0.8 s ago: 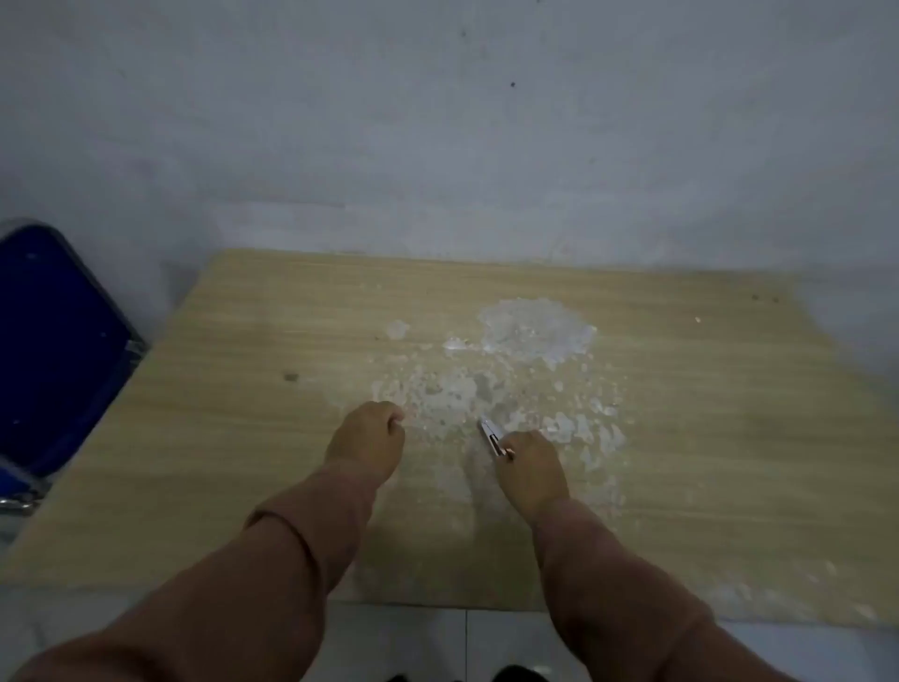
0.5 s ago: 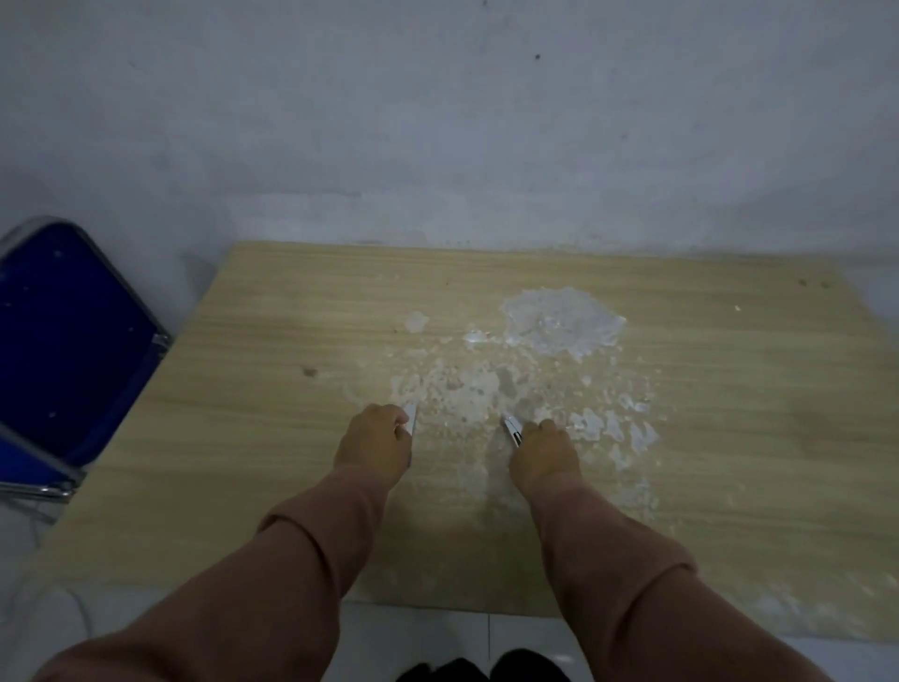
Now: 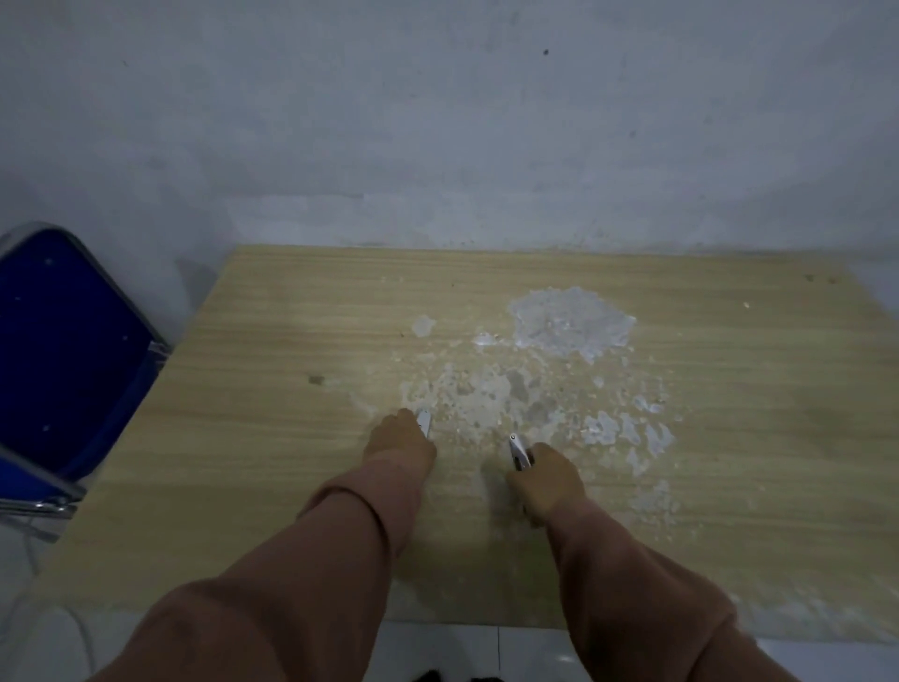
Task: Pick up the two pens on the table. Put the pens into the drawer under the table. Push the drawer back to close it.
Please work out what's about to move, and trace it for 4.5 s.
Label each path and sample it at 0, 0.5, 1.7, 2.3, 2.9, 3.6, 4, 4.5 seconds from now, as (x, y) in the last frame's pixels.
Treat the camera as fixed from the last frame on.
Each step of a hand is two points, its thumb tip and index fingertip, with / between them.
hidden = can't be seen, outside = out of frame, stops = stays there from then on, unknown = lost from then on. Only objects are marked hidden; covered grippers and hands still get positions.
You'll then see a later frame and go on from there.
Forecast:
silver pen with purple end: (423, 425) (550, 479) (840, 676) (861, 681) (861, 681) hidden hidden hidden
silver and black pen with yellow end: (521, 457) (596, 490) (850, 644) (881, 660) (897, 675) hidden hidden hidden
left hand: (429, 440)/(408, 420) (559, 461)/(553, 470) outside (822, 677)/(784, 631) outside/(827, 576) (833, 680)/(829, 577) (828, 680)/(829, 576) (823, 641)/(813, 569)
right hand: (509, 471)/(518, 470) (582, 508)/(582, 498) (882, 666)/(866, 650) outside/(877, 664) outside (893, 655)/outside (894, 631)/outside (875, 605)/(884, 579)

